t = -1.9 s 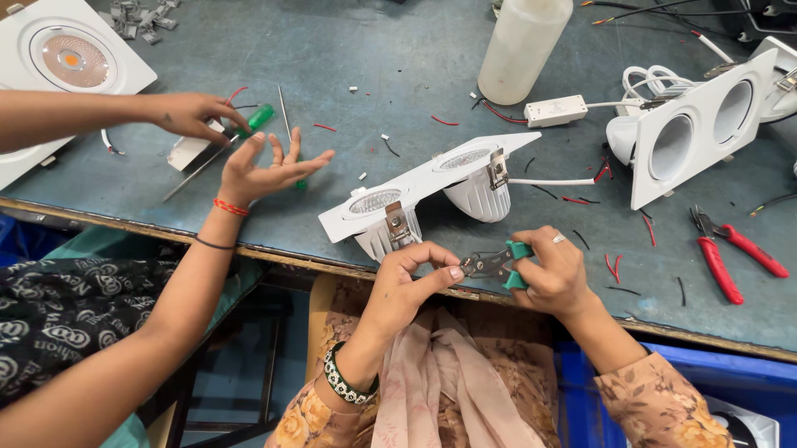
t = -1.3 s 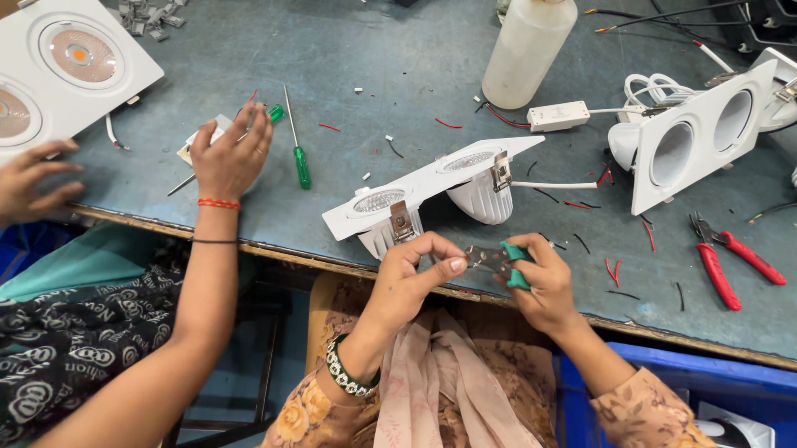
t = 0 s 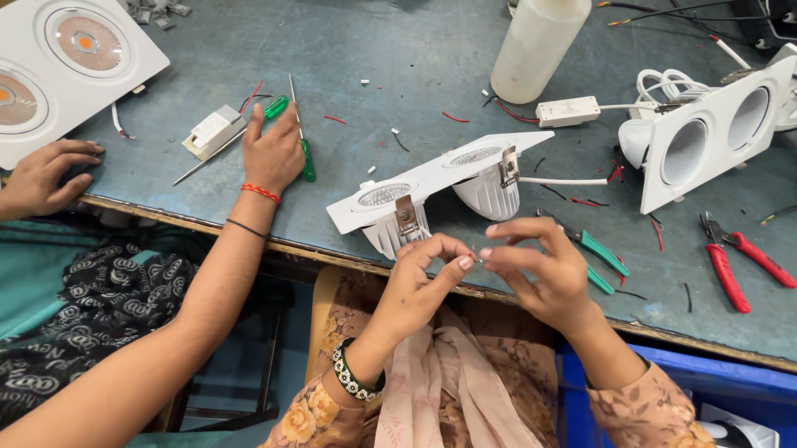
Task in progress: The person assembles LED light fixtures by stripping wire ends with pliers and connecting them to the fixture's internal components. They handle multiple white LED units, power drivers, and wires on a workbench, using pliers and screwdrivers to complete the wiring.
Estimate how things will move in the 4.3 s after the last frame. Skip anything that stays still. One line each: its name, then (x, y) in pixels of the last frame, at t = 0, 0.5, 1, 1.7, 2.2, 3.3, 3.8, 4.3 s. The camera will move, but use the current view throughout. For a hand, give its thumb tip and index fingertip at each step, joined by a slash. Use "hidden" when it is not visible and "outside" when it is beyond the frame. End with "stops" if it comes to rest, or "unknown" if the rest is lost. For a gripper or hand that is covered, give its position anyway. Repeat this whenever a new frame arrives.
left hand: (468, 263)/(467, 262) (473, 278)/(470, 272) (469, 280)/(474, 273) (468, 283)/(469, 282) (472, 287)/(472, 280) (484, 293)/(483, 286) (484, 288)/(485, 284) (487, 295)/(494, 292)
right hand: (488, 263)/(489, 251) (485, 265)/(492, 259) (492, 282)/(479, 289) (509, 278)/(516, 273) (491, 276)/(493, 275) (520, 300)/(516, 292) unknown

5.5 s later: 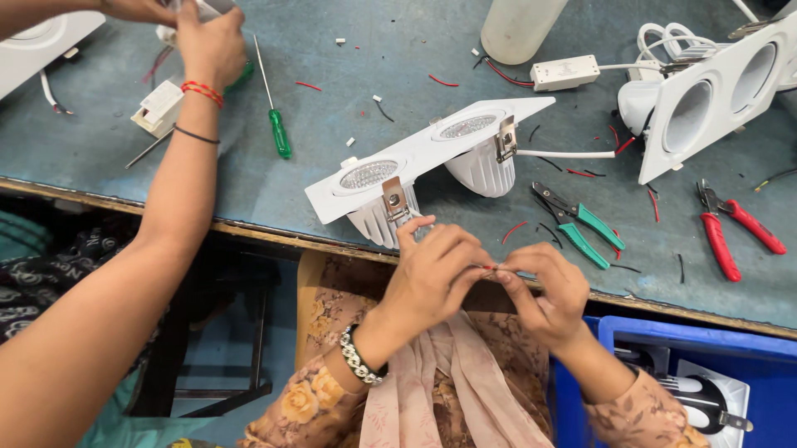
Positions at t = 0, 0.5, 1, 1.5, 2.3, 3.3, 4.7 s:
left hand: (482, 272)/(483, 266) (480, 274)/(483, 273) (484, 276)/(481, 273) (477, 269)/(483, 268) (476, 275)/(475, 267) (469, 288)/(466, 280) (485, 256)/(486, 255)
right hand: (501, 271)/(508, 268) (512, 284)/(497, 289) (508, 277)/(502, 277) (502, 270)/(494, 272) (505, 295)/(509, 277) (495, 277)/(490, 251) (530, 277)/(540, 258)

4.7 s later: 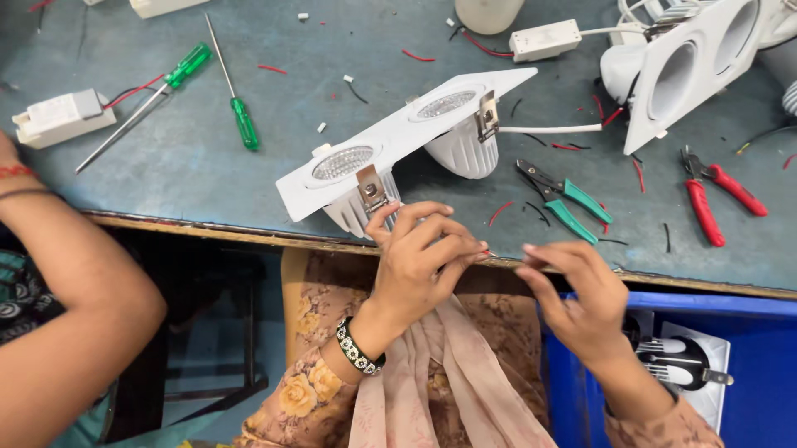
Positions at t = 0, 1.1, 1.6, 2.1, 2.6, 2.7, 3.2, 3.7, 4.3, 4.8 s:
white twin LED fixture with finned heat sinks: (403, 143) (416, 141) (420, 142) (417, 141) (422, 145) (408, 143) (424, 144) (421, 149) (406, 138) (378, 88)
left hand: (477, 253)/(477, 252) (477, 259)/(482, 261) (478, 264)/(476, 266) (480, 265)/(472, 271) (478, 266)/(481, 273) (475, 263)/(474, 265) (483, 261)/(480, 262) (484, 277)/(482, 277) (401, 217)/(419, 190) (310, 189)/(274, 168)
right hand: (523, 272)/(533, 252) (503, 297)/(516, 280) (498, 262)/(505, 260) (503, 260)/(492, 260) (524, 308)/(524, 302) (527, 294)/(539, 284) (495, 261)/(503, 262) (500, 281)/(488, 287) (536, 293)/(528, 298) (532, 290)/(524, 295)

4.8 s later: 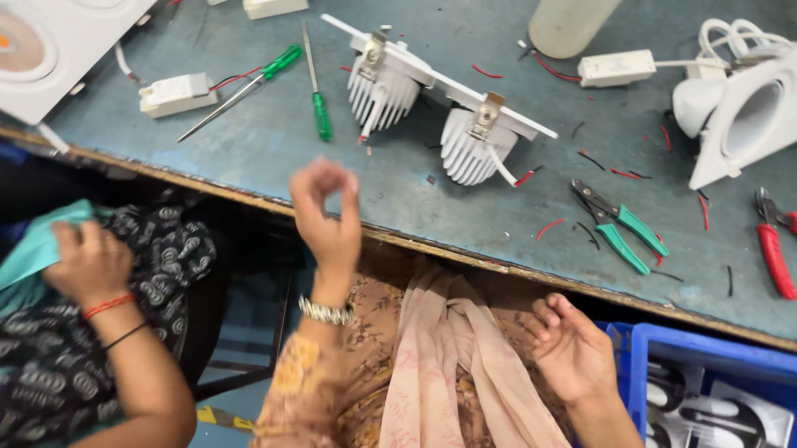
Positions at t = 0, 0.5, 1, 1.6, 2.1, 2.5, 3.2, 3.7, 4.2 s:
green-handled wire stripper: (613, 220) (613, 220) (613, 220) (613, 220) (613, 220) (609, 215) (664, 244) (579, 251) (577, 254)
white twin LED fixture with finned heat sinks: (436, 90) (433, 86) (446, 113) (454, 126) (454, 120) (467, 114) (462, 119) stops
left hand: (363, 177)/(335, 153) (535, 214)/(538, 200) (554, 253)/(552, 240) (574, 258)/(574, 247) (566, 256)/(570, 243) (547, 247)/(547, 235) (542, 244)/(541, 236) (541, 250)/(541, 241) (541, 253)/(539, 246)
right hand: (566, 301)/(557, 305) (569, 296)/(556, 303) (579, 247)/(591, 240) (617, 252)/(619, 261) (601, 258)/(594, 265) (606, 237)/(641, 209) (647, 252)/(616, 268) (593, 263)/(586, 226) (589, 269)/(581, 223)

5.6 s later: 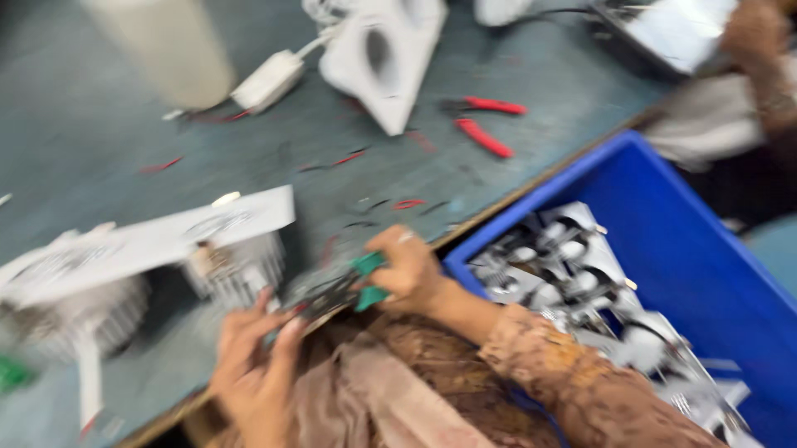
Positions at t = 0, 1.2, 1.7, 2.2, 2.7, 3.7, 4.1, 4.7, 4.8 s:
green-handled wire stripper: (352, 286) (343, 263) (332, 276) (329, 283) (341, 285) (325, 210) stops
white twin LED fixture with finned heat sinks: (149, 251) (96, 281) (110, 279) (107, 281) (103, 280) (111, 292) (99, 289) stops
left hand: (292, 330)/(286, 327) (301, 321)/(293, 317) (305, 323)/(301, 320) (298, 326)/(298, 323) (297, 324)/(297, 320) (280, 329)/(287, 322) (284, 326)/(289, 325) (300, 336)/(294, 334) (303, 335)/(300, 332)
right hand: (357, 294)/(366, 279) (366, 266)/(345, 254) (371, 262)/(341, 254) (356, 265)/(332, 254) (365, 275)/(367, 265) (389, 219)/(399, 195) (307, 311)/(298, 288) (325, 322)/(330, 311) (329, 321)/(333, 322)

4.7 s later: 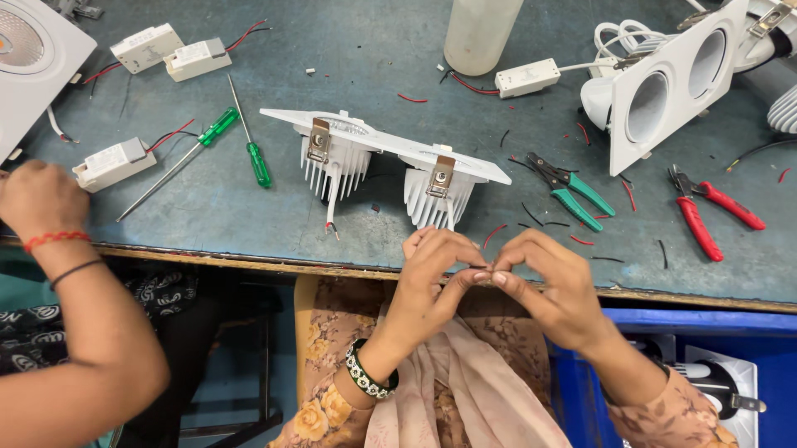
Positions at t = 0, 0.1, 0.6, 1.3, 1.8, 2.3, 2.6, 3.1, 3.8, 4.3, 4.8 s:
left hand: (481, 274)/(479, 269) (480, 275)/(483, 271) (483, 278)/(479, 278) (483, 279)/(485, 275) (484, 282)/(483, 278) (482, 289)/(484, 277) (490, 284)/(487, 272) (486, 269)/(496, 271) (488, 283)/(486, 278) (485, 281)/(490, 279) (483, 290)/(489, 293)
right hand: (500, 278)/(506, 273) (504, 279)/(502, 283) (504, 291)/(513, 285) (505, 278)/(499, 281) (507, 291)/(520, 277) (503, 268)/(511, 270) (508, 264)/(518, 265) (516, 275)/(500, 280) (500, 284)/(506, 282) (507, 277)/(513, 275) (511, 291)/(492, 300)

